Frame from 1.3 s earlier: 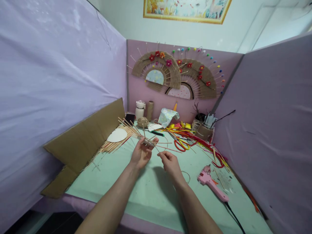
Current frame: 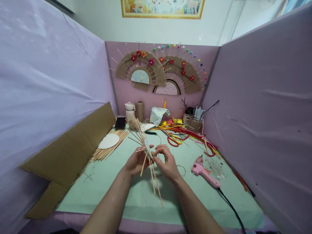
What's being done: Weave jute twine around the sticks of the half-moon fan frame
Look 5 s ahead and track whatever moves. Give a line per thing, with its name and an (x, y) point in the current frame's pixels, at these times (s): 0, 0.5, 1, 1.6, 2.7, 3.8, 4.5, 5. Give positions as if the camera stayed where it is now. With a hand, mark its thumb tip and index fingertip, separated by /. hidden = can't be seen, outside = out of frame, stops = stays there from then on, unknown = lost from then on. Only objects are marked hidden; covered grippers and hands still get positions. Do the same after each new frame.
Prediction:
half-moon fan frame with wooden sticks: (147, 147) (148, 150) (145, 147) (144, 147) (147, 152) (139, 146) (146, 150) (150, 152)
strand of jute twine: (162, 155) (161, 156) (159, 159) (159, 155) (158, 154) (160, 167) (163, 147) (160, 156)
left hand: (146, 148)/(153, 145) (149, 151)/(154, 150) (142, 146)/(151, 148) (139, 144)/(147, 145) (145, 146)/(148, 149) (139, 142)/(142, 145) (149, 148)/(150, 151) (149, 151)/(153, 158)
right hand: (156, 156)/(156, 155) (155, 158)/(157, 157) (160, 151)/(157, 149) (151, 157)/(153, 162) (156, 151)/(157, 156) (166, 162)/(166, 165) (170, 139)/(171, 142) (158, 142)/(160, 142)

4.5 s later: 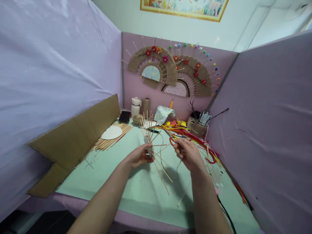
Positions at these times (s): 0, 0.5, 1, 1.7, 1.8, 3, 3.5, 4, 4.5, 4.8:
half-moon fan frame with wooden sticks: (149, 147) (153, 149) (153, 146) (158, 136) (159, 135) (144, 135) (139, 132) (146, 136) (150, 138) (150, 138)
strand of jute twine: (168, 146) (162, 155) (163, 161) (161, 160) (162, 160) (162, 147) (162, 146) (148, 149) (156, 151) (157, 154)
left hand: (152, 145)/(153, 148) (153, 148)/(156, 155) (148, 146)/(156, 151) (149, 140)/(155, 144) (153, 143)/(152, 136) (136, 133)/(137, 131) (130, 133)/(131, 130) (146, 139)/(146, 133) (149, 140)/(149, 135) (149, 141)/(150, 135)
right hand: (176, 139)/(176, 142) (162, 140)/(164, 141) (160, 141)/(164, 146) (167, 136)/(166, 143) (168, 136)/(166, 141) (173, 136)/(169, 138) (174, 135)/(166, 138) (152, 147)/(154, 141) (156, 144)/(155, 146) (158, 143)/(158, 144)

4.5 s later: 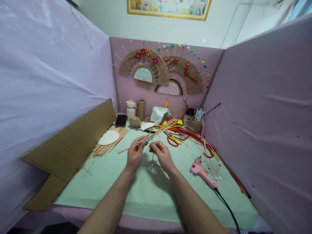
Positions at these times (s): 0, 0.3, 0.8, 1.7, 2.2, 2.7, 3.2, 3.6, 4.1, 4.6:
half-moon fan frame with wooden sticks: (146, 139) (146, 140) (140, 141) (138, 139) (140, 139) (141, 139) (140, 140) (139, 140) (138, 140) (134, 141)
strand of jute twine: (153, 151) (155, 154) (155, 151) (155, 154) (158, 158) (155, 152) (154, 153) stops
left hand: (145, 142)/(145, 136) (145, 142)/(146, 137) (144, 141)/(144, 137) (142, 143)/(141, 138) (144, 144)/(144, 139) (138, 139)/(138, 136) (138, 139)/(135, 135) (137, 139)/(135, 136) (135, 138)/(131, 137) (133, 138)/(126, 136)
right hand: (153, 144)/(152, 147) (154, 144)/(155, 144) (169, 139)/(169, 138) (179, 140)/(176, 140) (179, 138)/(179, 137) (165, 141)/(165, 143) (161, 144)/(163, 149) (158, 148)/(159, 152) (157, 148)/(158, 152) (160, 145)/(162, 149)

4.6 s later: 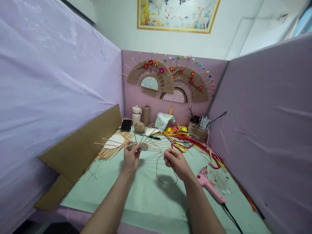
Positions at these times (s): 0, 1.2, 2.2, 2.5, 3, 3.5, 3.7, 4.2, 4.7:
half-moon fan frame with wooden sticks: (139, 146) (137, 146) (144, 147) (146, 148) (149, 150) (149, 151) (142, 147) (119, 143) (134, 145)
strand of jute twine: (158, 162) (162, 158) (152, 159) (155, 160) (157, 163) (158, 164) (155, 160) (159, 153) (151, 157)
left hand: (139, 144)/(132, 141) (136, 143)/(130, 141) (139, 144)/(136, 142) (141, 145)/(137, 142) (145, 145)/(146, 145) (149, 147)/(148, 147) (142, 144)/(139, 144) (125, 140)/(115, 141) (142, 145)/(131, 141)
right hand: (165, 152)/(166, 156) (168, 150)/(167, 148) (152, 161)/(152, 160) (153, 157)/(152, 162) (157, 156)/(159, 157) (157, 156)/(158, 154) (155, 157)/(155, 159) (175, 151)/(174, 156) (151, 164)/(152, 156)

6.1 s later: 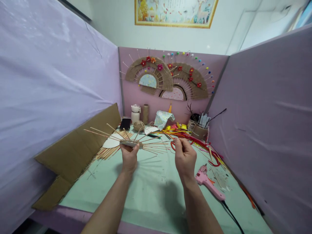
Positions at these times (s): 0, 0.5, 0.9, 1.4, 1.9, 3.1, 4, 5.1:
half-moon fan frame with wooden sticks: (131, 144) (129, 144) (137, 145) (137, 145) (141, 146) (146, 148) (131, 143) (134, 142)
strand of jute twine: (165, 142) (157, 160) (153, 164) (147, 164) (147, 165) hidden (162, 158) (158, 162)
left hand: (139, 143)/(128, 140) (132, 140)/(127, 140) (135, 141)/(134, 142) (136, 141)/(135, 141) (139, 142)/(139, 142) (149, 147)/(147, 145) (138, 142)/(129, 139) (134, 141)/(132, 141)
right hand: (177, 140)/(173, 144) (160, 161)/(160, 168) (157, 164)/(155, 171) (148, 166)/(151, 156) (149, 159)/(151, 162) unknown

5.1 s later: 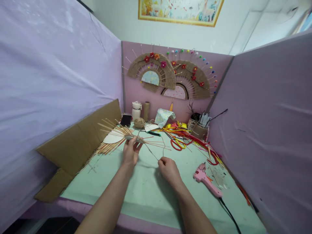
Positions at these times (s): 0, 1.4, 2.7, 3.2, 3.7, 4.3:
half-moon fan frame with wooden sticks: (135, 138) (142, 142) (131, 137) (132, 138) (147, 143) (151, 145)
strand of jute twine: (159, 159) (163, 156) (159, 153) (155, 162) (156, 162) (158, 176)
left hand: (135, 137)/(134, 137) (141, 138)/(142, 139) (143, 139)/(140, 135) (142, 139)/(138, 137) (155, 147)/(155, 146) (157, 149)/(156, 148)
right hand: (162, 161)/(161, 167) (165, 158)/(165, 164) (163, 156)/(160, 162) (157, 164)/(155, 169) (155, 157)/(155, 150) (159, 155)/(158, 152)

